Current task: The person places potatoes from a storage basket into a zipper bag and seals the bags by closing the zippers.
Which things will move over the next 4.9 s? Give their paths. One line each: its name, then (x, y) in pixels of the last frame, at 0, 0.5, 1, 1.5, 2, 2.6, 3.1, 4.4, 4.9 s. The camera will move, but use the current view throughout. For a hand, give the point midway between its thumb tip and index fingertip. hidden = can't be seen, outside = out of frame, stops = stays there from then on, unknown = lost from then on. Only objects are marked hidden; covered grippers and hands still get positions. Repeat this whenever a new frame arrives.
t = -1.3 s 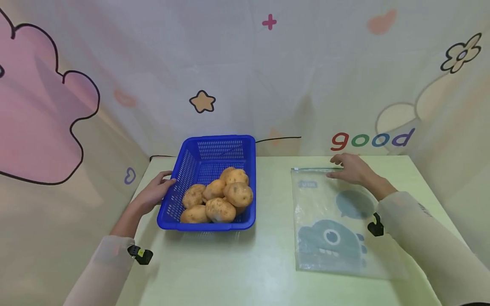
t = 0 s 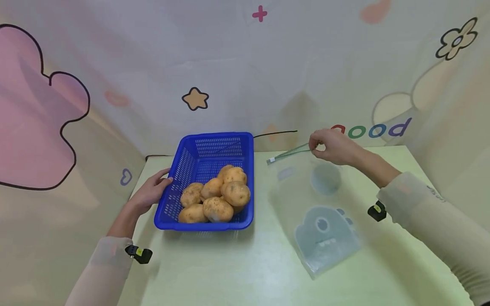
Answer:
translucent zipper bag: (318, 208) (298, 207) (290, 210) (287, 211) (287, 208) (294, 193) (300, 190) (302, 193) (304, 192)
large round potato: (236, 194) (236, 194) (236, 194) (236, 194) (236, 194) (236, 194) (236, 194) (236, 186) (267, 170)
left hand: (180, 172) (182, 172) (188, 160) (251, 165) (259, 165) (250, 164) (248, 168) (243, 182) (271, 167)
right hand: (310, 152) (279, 162) (270, 172) (268, 175) (267, 163) (298, 157) (313, 149) (296, 162) (296, 161)

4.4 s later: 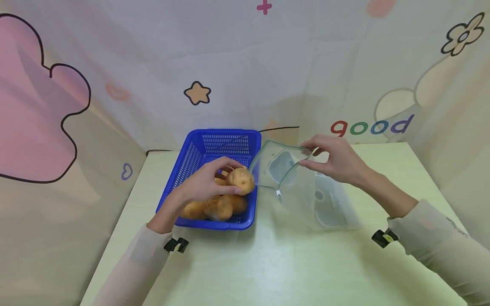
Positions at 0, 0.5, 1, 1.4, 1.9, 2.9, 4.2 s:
large round potato: (240, 181) (272, 166) (312, 192) stops
oval potato with grey patch: (219, 207) (219, 207) (219, 207) (221, 204) (265, 166) (289, 184) (289, 184)
pale yellow potato: (242, 180) (242, 180) (242, 180) (242, 180) (242, 180) (238, 169) (256, 159)
left hand: (246, 177) (274, 163) (237, 189) (229, 198) (268, 165) (245, 164) (255, 156)

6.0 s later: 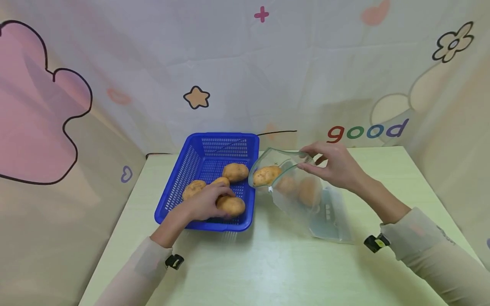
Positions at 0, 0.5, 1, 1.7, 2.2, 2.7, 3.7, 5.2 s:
translucent zipper bag: (304, 196) (303, 196) (305, 195) (304, 196) (305, 195) (305, 196) (306, 196) (301, 172)
smooth oblong potato: (230, 205) (253, 163) (284, 161) (287, 164) (287, 164) (287, 164) (287, 164) hidden
golden oval potato: (235, 173) (235, 173) (235, 173) (235, 173) (235, 173) (238, 175) (275, 163) hidden
left hand: (237, 202) (255, 162) (284, 160) (264, 154) (242, 163) (241, 172) (275, 162) (271, 137)
right hand: (299, 161) (298, 162) (300, 161) (299, 160) (301, 160) (302, 160) (302, 161) (341, 132)

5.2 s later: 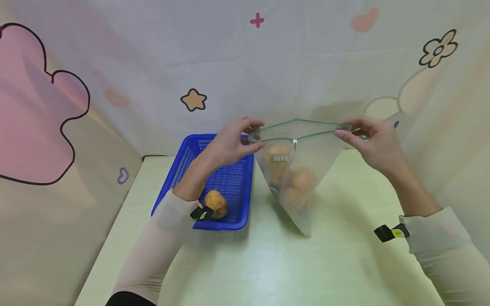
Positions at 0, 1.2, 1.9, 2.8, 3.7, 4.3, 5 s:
translucent zipper bag: (296, 172) (293, 178) (292, 179) (292, 182) stops
knobbly round potato: (215, 201) (215, 201) (216, 200) (245, 153) (270, 176) hidden hidden
speckled potato: (191, 189) (191, 189) (191, 189) (191, 189) (191, 189) (193, 186) (237, 156)
left hand: (266, 138) (244, 160) (226, 196) (251, 153) (218, 169) (205, 183) (247, 157)
right hand: (334, 133) (280, 136) (282, 139) (281, 145) (278, 148) stops

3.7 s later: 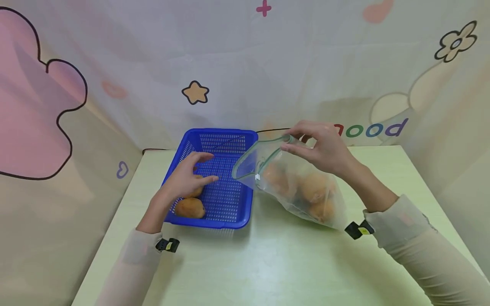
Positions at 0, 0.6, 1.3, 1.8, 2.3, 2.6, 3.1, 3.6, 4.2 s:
speckled potato: (194, 190) (195, 184) (244, 156) (266, 166) hidden hidden hidden hidden hidden
small elongated potato: (191, 208) (191, 208) (191, 208) (191, 208) (191, 208) (191, 208) (193, 208) (219, 169) (268, 161)
left hand: (220, 166) (207, 179) (250, 154) (270, 158) (239, 167) (215, 182) (205, 202) (230, 169) (268, 155)

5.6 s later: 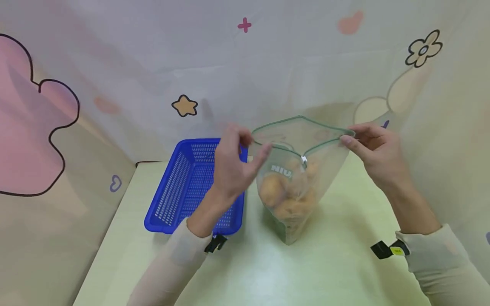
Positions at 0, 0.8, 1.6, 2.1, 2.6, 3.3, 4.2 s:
translucent zipper bag: (296, 177) (299, 176) (313, 161) (311, 160) (312, 165) (310, 176) (318, 175)
right hand: (339, 139) (304, 126) (362, 128) (278, 133) (310, 132) (360, 143) (346, 165)

